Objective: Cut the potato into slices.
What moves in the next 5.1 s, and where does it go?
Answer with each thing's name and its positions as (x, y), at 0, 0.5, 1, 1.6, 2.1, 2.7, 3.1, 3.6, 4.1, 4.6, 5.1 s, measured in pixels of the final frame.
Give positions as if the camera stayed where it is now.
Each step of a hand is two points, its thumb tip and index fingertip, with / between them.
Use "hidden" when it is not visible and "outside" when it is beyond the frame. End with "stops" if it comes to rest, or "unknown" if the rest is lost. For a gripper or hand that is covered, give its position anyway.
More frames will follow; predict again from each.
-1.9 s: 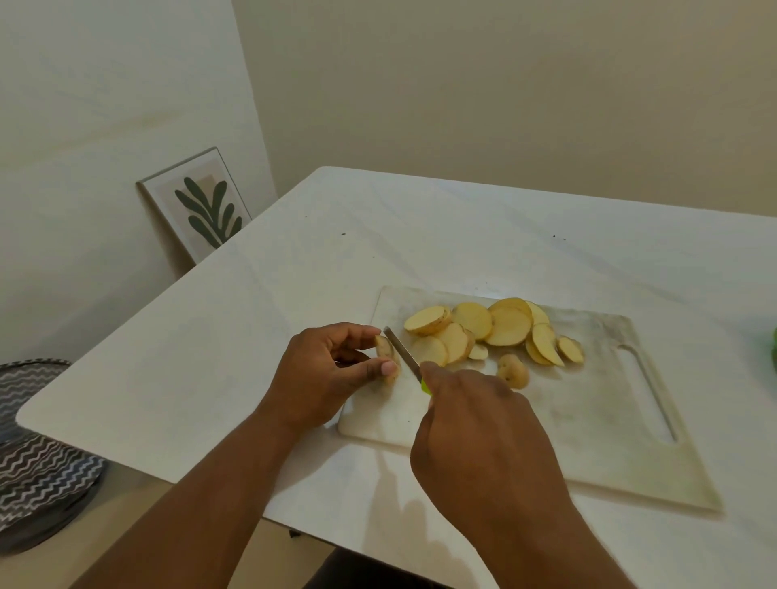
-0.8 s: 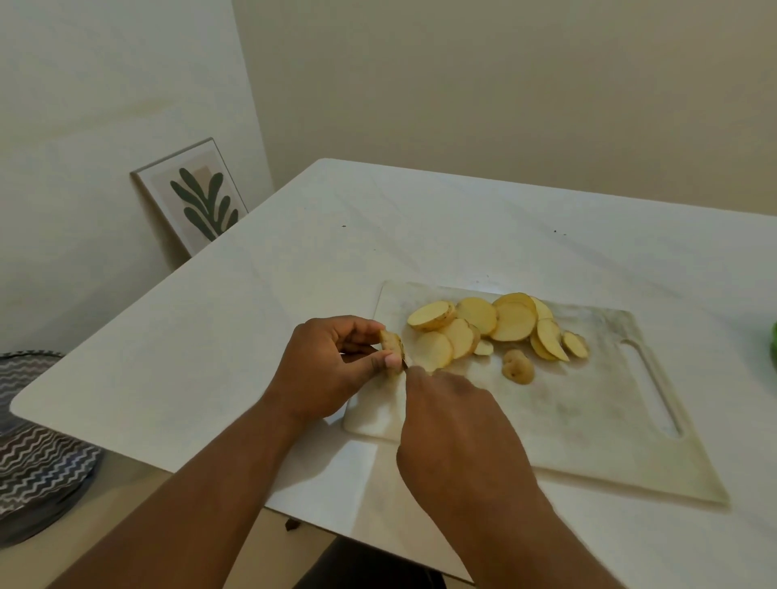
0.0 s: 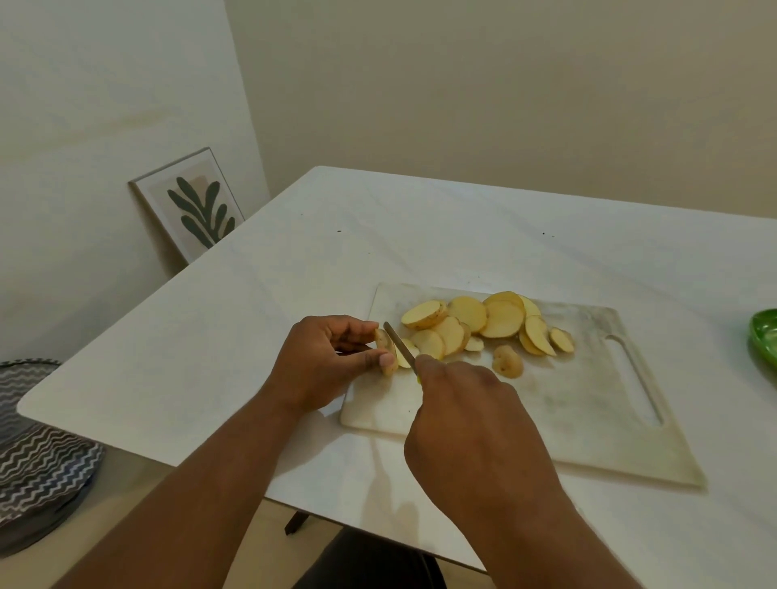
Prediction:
knife with green handle: (415, 368) (395, 352) (399, 378) (418, 371) (409, 369) (399, 362) (390, 349) (387, 343) (392, 359) (410, 388) (431, 421)
right hand: (424, 383)/(409, 346) (393, 368)/(391, 344) (403, 402)/(400, 373) (434, 388)/(415, 352) (414, 386)/(408, 344) (394, 384)/(400, 347) (390, 381)/(393, 350) (387, 374)/(383, 352) (390, 387)/(388, 364) (392, 388)/(386, 361) (459, 451)/(426, 412)

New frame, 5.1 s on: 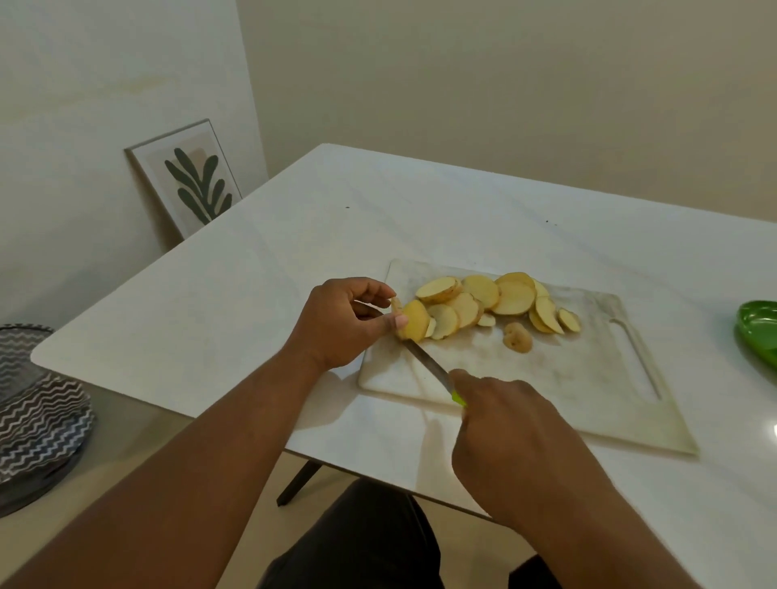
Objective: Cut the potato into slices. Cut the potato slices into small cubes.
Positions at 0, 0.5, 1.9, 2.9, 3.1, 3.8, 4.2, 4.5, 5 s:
knife with green handle: (447, 381) (545, 313) (520, 279) (506, 276) (518, 245) (506, 243) (493, 246) (513, 242) (568, 295)
potato end chunk: (397, 316) (414, 323) (412, 310) (407, 307) stops
large round potato slice: (512, 298) (512, 298) (512, 298) (512, 298) (512, 298) (462, 277) (462, 277) (479, 274) (545, 326)
pile of potato slices: (489, 304) (489, 304) (450, 287) (446, 282) stops
left hand: (403, 318)/(393, 297) (422, 349)/(426, 288) (437, 292)/(426, 262) (414, 263)/(402, 255) (419, 266)/(406, 257) (412, 262)/(400, 254) (487, 295)/(478, 257) (471, 279)/(468, 257) (540, 326)/(550, 303)
right hand: (473, 408)/(441, 374) (544, 345)/(541, 313) (511, 294)/(526, 314) (478, 299)/(498, 299) (489, 264)/(503, 276) (484, 268)/(494, 275) (475, 268)/(476, 280) (497, 265)/(495, 278) (569, 321)/(575, 332)

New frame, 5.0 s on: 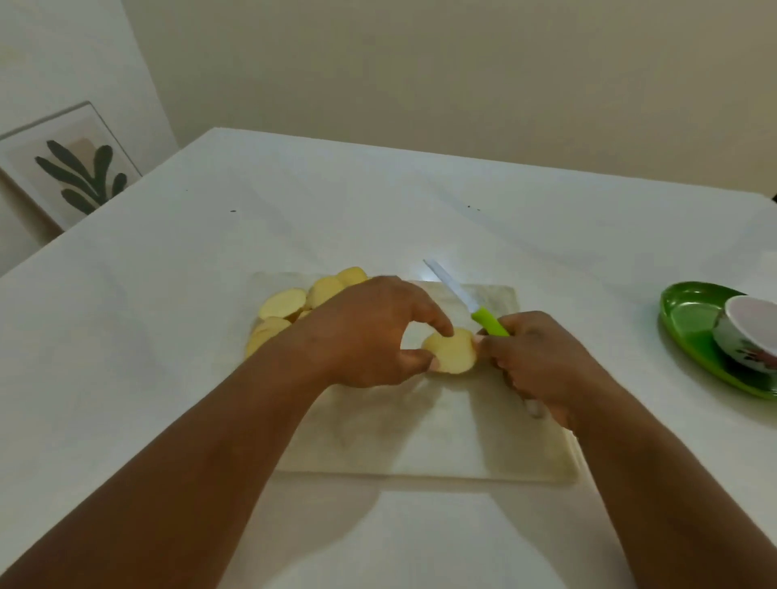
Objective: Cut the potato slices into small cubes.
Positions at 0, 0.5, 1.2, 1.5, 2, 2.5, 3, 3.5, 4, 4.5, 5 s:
knife with green handle: (475, 310) (485, 309) (514, 335) (510, 338) (512, 367) (508, 346) (495, 349) (509, 392) (498, 353) (486, 351) (502, 389)
large round potato slice: (450, 351) (462, 348) (459, 334) stops
left hand: (440, 356)/(453, 324) (470, 366)/(451, 342) (470, 342)/(459, 319) (462, 341)/(456, 314) (460, 341)/(446, 324) (460, 344)/(441, 329) (460, 340)/(438, 328) (463, 343)/(438, 330) (461, 345)/(440, 335) stops
right hand: (478, 341)/(485, 355) (507, 325)/(485, 289) (538, 356)/(521, 340) (532, 355)/(522, 343) (526, 381)/(505, 347) (530, 368)/(519, 360) (510, 370)/(491, 343) (514, 407)/(520, 397) (517, 384)/(500, 363) (496, 371)/(488, 354) (504, 394)/(508, 380)

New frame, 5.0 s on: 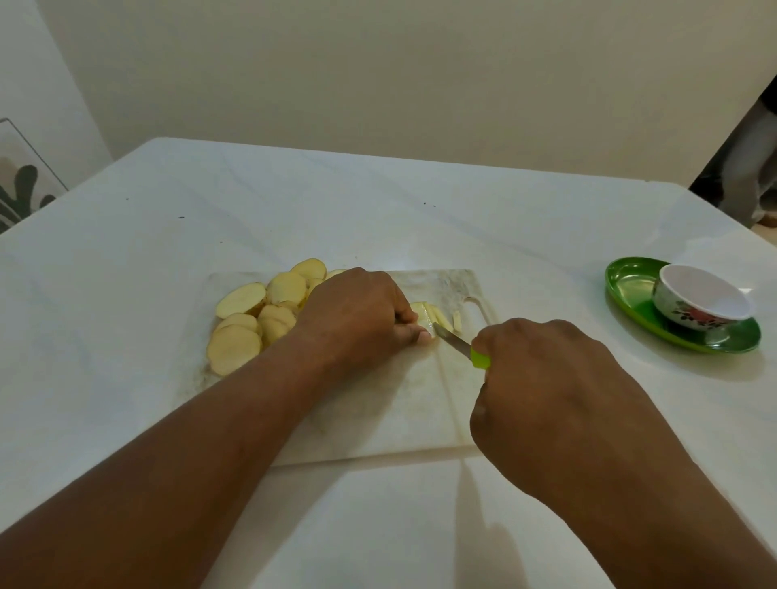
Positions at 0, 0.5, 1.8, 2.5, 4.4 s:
knife with green handle: (472, 353) (472, 325) (461, 356) (456, 325) (462, 339)
left hand: (432, 324)/(409, 323) (433, 327)/(410, 322) (426, 323)/(408, 322) (424, 325)/(402, 323) (409, 320)/(403, 322)
right hand: (474, 359)/(477, 343) (482, 331)/(487, 335) (474, 370)/(451, 338) (475, 343)/(467, 333) (477, 355)/(473, 352)

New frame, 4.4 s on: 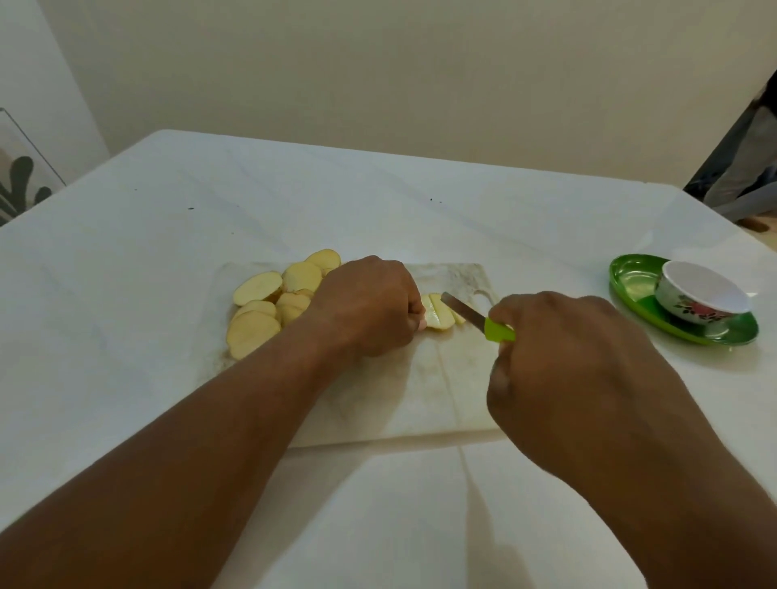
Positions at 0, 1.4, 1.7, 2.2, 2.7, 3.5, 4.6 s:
knife with green handle: (486, 325) (475, 333) (452, 314) (455, 330) (477, 352) (452, 332) (446, 326)
right hand: (500, 341)/(497, 338) (490, 349)/(489, 348) (471, 338)/(454, 321) (462, 349)/(456, 337) (486, 351)/(490, 348) (466, 350)/(448, 330) (465, 346)/(448, 329)

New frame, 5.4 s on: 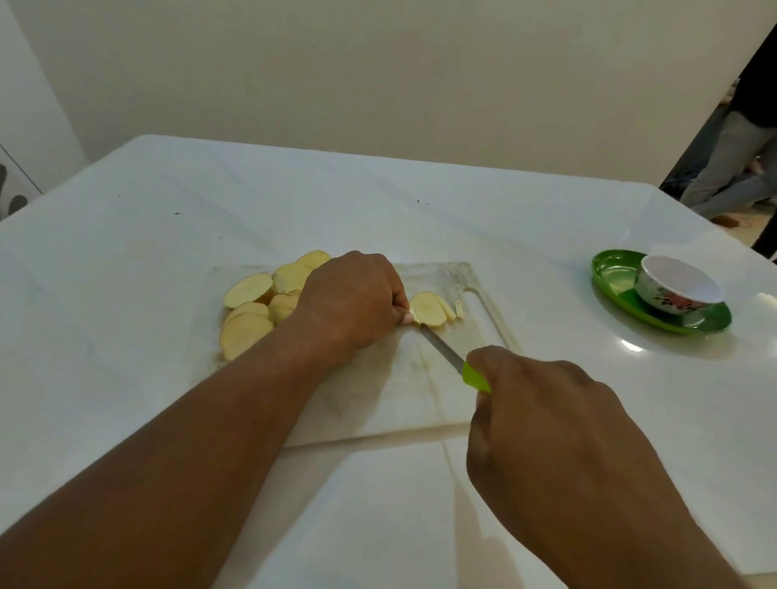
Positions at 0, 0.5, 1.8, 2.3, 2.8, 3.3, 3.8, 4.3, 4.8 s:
knife with green handle: (465, 368) (462, 280) (445, 270) (457, 294) (452, 295) (455, 264) (433, 262) (453, 294) (444, 290)
left hand: (411, 309)/(403, 306) (421, 317)/(429, 288) (433, 324)/(434, 295) (409, 313)/(428, 285) (425, 327)/(421, 305) (442, 333)/(435, 287) (441, 330)/(433, 288) (438, 327)/(424, 277) (433, 321)/(422, 291)
right hand: (482, 386)/(470, 374) (467, 309)/(483, 325) (456, 304)/(445, 297) (445, 334)/(464, 319) (450, 330)/(453, 309) (450, 299)/(456, 297) (439, 290)/(442, 297) (453, 319)/(455, 306) (446, 319)/(444, 303)

